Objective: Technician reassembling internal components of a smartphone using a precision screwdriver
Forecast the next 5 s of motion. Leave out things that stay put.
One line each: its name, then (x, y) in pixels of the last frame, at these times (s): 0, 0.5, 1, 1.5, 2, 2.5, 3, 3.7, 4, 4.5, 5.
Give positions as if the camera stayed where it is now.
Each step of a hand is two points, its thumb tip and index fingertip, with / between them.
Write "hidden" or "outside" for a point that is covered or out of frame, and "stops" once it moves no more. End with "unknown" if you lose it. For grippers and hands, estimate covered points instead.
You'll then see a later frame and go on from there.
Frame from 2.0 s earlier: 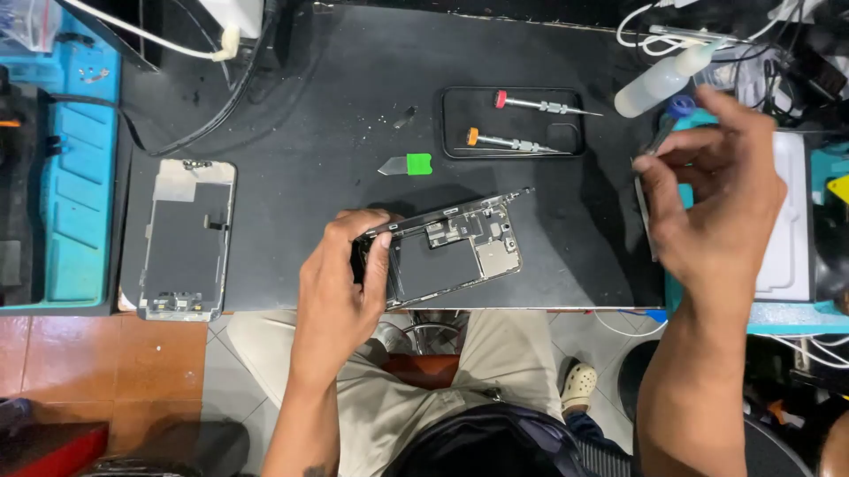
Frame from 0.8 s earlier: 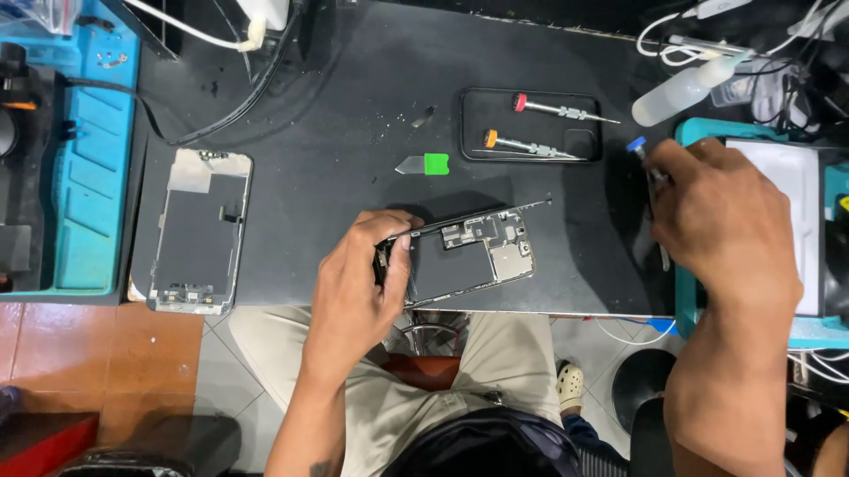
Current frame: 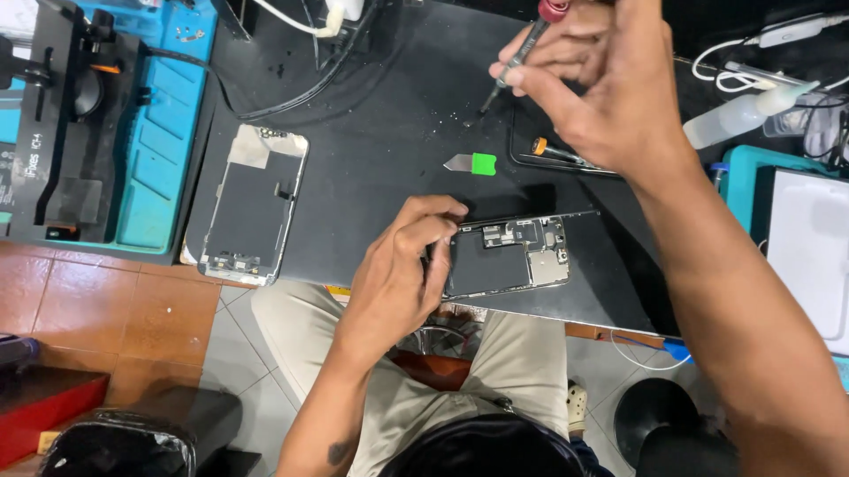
red-capped screwdriver: (519, 58) (455, 77) (599, 106) (531, 214) (531, 227) (540, 238) (540, 240) (637, 207) (627, 205) (623, 204) (608, 204)
opened smartphone with attached display: (504, 256) (499, 251) (502, 249) (487, 254) (486, 255) (488, 254) (486, 254) (506, 244) (517, 242) stops
left hand: (447, 238)/(442, 232) (425, 246)/(447, 252) (454, 237)/(464, 223) (468, 250)/(466, 240) (464, 244)/(466, 236) (466, 245)/(468, 237) (464, 245)/(468, 237) (474, 239)/(475, 227) (481, 244)/(499, 240) (490, 246)/(507, 241) (495, 248)/(506, 241)
right hand: (503, 68)/outside (447, 96)/(485, 40) (563, 110)/(699, 44) (523, 226)/(609, 191) (528, 251)/(601, 214) (532, 271)/(610, 232) (532, 262)/(609, 231) (610, 214)/(709, 213) (595, 218)/(659, 198) (586, 220)/(662, 209) (583, 221)/(629, 203)

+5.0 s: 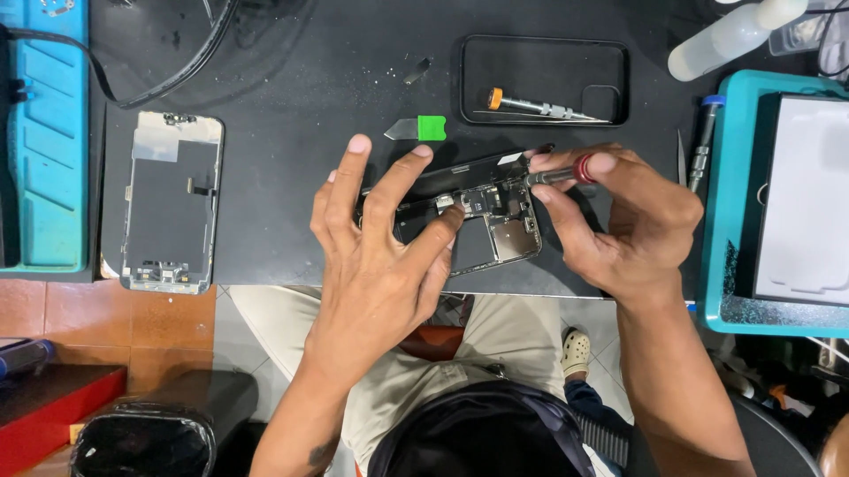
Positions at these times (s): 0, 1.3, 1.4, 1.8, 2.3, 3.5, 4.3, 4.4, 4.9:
red-capped screwdriver: (554, 175) (548, 173) (559, 170) (551, 174) (553, 173) (596, 188) (603, 225) (594, 230) (588, 237)
left hand: (439, 232)/(453, 222) (444, 230)/(492, 222) (441, 234)/(491, 221) (444, 231)/(488, 226) (440, 234)/(488, 223) (458, 236)/(499, 232) (509, 240)/(477, 237) (507, 239)/(475, 241) (490, 224)/(472, 245)
right hand: (541, 190)/(587, 167) (545, 172)/(582, 172) (535, 169)/(587, 171) (532, 183)/(593, 172) (546, 174)/(594, 165) (593, 189)/(645, 199) (607, 234)/(702, 226) (598, 238)/(691, 232) (595, 242)/(687, 244)

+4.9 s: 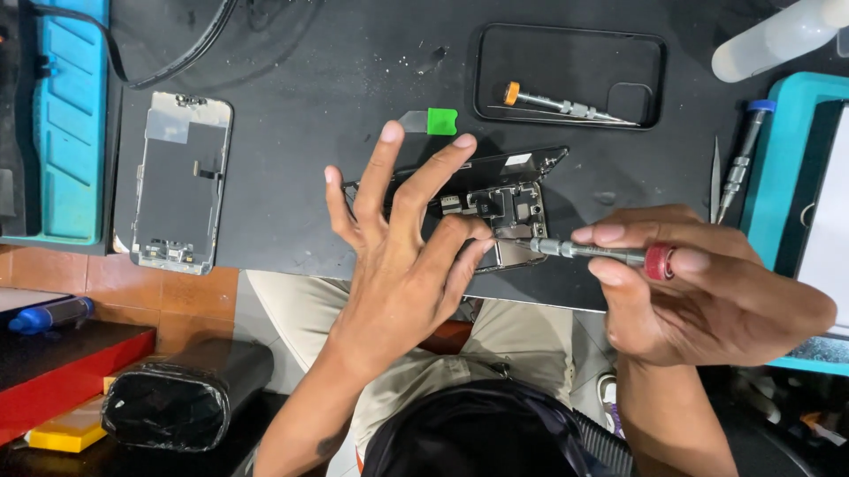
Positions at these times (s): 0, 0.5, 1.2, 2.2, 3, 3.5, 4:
red-capped screwdriver: (589, 252) (582, 257) (584, 261) (586, 265) (600, 258) (642, 227) (590, 197)
left hand: (489, 227)/(469, 247) (487, 231)/(469, 246) (482, 228)/(465, 251) (485, 231)/(468, 248) (478, 235)/(471, 245) (473, 231)/(500, 245) (473, 231)/(504, 224)
right hand: (597, 257)/(696, 271) (596, 273)/(680, 269) (591, 278)/(675, 262) (594, 284)/(673, 266) (662, 267)/(575, 236) (698, 275)/(631, 231) (568, 191)/(673, 222)

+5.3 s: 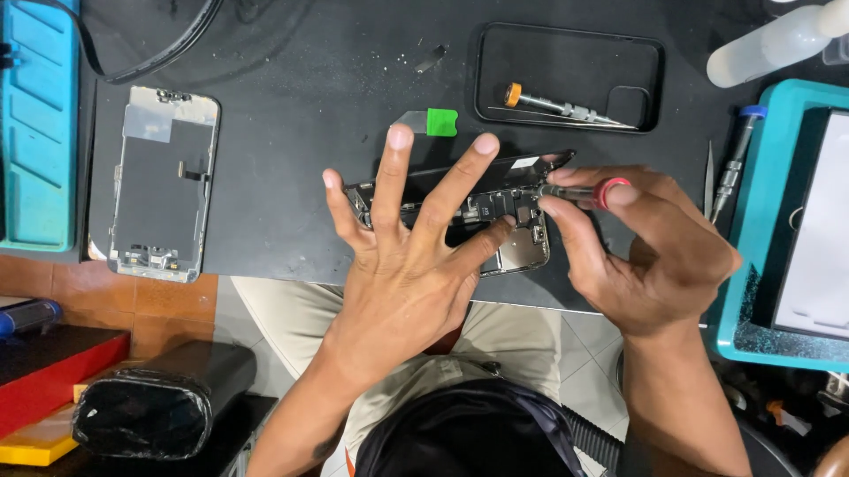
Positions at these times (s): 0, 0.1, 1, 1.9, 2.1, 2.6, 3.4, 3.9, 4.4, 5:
red-capped screwdriver: (576, 193) (575, 180) (582, 184) (588, 190) (593, 191) (595, 241) (593, 249) (595, 250) (600, 250) (605, 244)
left hand: (471, 231)/(504, 232) (466, 235)/(505, 232) (470, 240)/(508, 231) (463, 244)/(503, 233) (458, 246)/(499, 235) (511, 235)/(472, 242) (489, 224)/(470, 247) (491, 227)/(471, 248) stops
right hand: (549, 196)/(602, 194) (534, 192)/(601, 183) (574, 182)/(631, 183) (582, 190)/(639, 190) (588, 192)/(643, 190) (603, 244)/(696, 258) (589, 259)/(671, 242) (618, 276)/(650, 248) (675, 260)/(624, 238) (634, 247)/(709, 248)

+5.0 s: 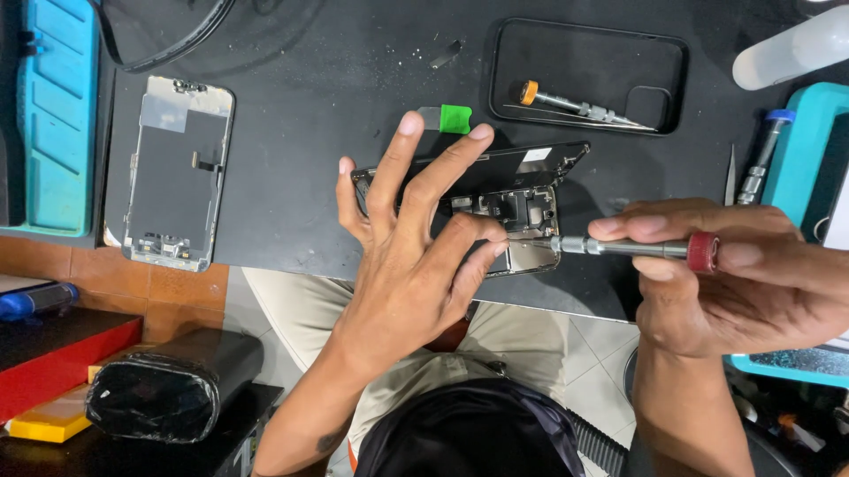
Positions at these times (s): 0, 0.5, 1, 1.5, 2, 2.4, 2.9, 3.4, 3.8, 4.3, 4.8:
red-capped screwdriver: (618, 248) (624, 249) (623, 252) (619, 253) (634, 253) (616, 238) (605, 240) (602, 241) (590, 239) (584, 227) (584, 227)
left hand: (502, 230)/(484, 248) (505, 239)/(486, 249) (504, 238)/(485, 249) (503, 238)/(485, 249) (504, 233)/(494, 249) (479, 228)/(512, 238) (487, 229)/(513, 238) (479, 231)/(509, 240) (483, 230)/(508, 242) stops
right hand: (648, 252)/(727, 256) (652, 260)/(721, 259) (656, 261)/(736, 261) (650, 260)/(738, 261) (667, 262)/(758, 264) (637, 241)/(728, 259) (621, 245)/(752, 262) (617, 246)/(680, 251) (600, 246)/(643, 252) (534, 242)/(619, 245) (567, 238)/(620, 238)

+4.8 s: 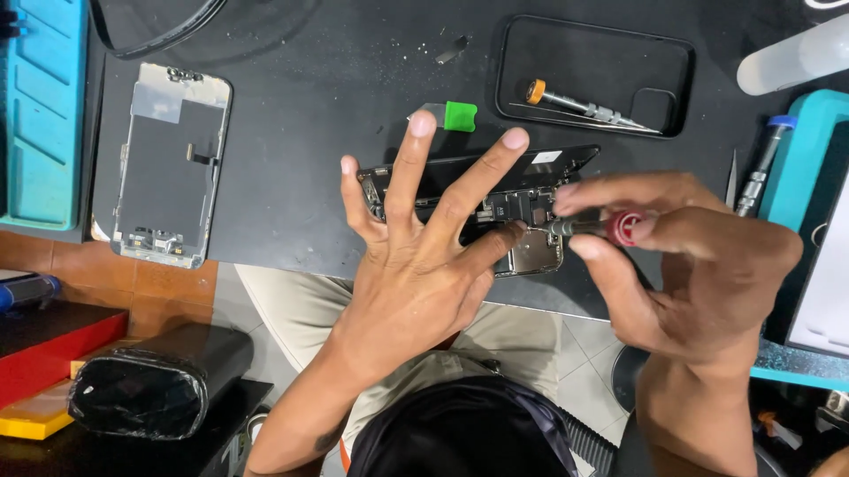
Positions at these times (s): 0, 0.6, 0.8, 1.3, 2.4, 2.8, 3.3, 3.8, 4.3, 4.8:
red-capped screwdriver: (592, 228) (683, 48) outside outside (642, 267) (631, 282) (622, 288) (623, 286) (642, 210) (621, 194)
opened smartphone with attached display: (482, 213) (469, 229) (463, 233) (456, 233) (464, 222) (463, 222) (465, 221) (465, 220) (477, 221) (481, 216)
left hand: (489, 228)/(510, 242) (465, 252)/(501, 247) (487, 250)/(489, 260) (496, 246)/(484, 259) (486, 249)/(481, 256) (477, 247)/(480, 255) (476, 245)/(480, 257) (486, 246)/(483, 251) (516, 240)/(512, 223) (513, 236)/(520, 211)
right hand: (574, 238)/(628, 239) (635, 54)/outside outside outside (617, 275)/(636, 244) (606, 286)/(595, 260) (599, 292)/(596, 260) (616, 299)/(589, 257) (637, 252)/(723, 213) (605, 205)/(720, 216)

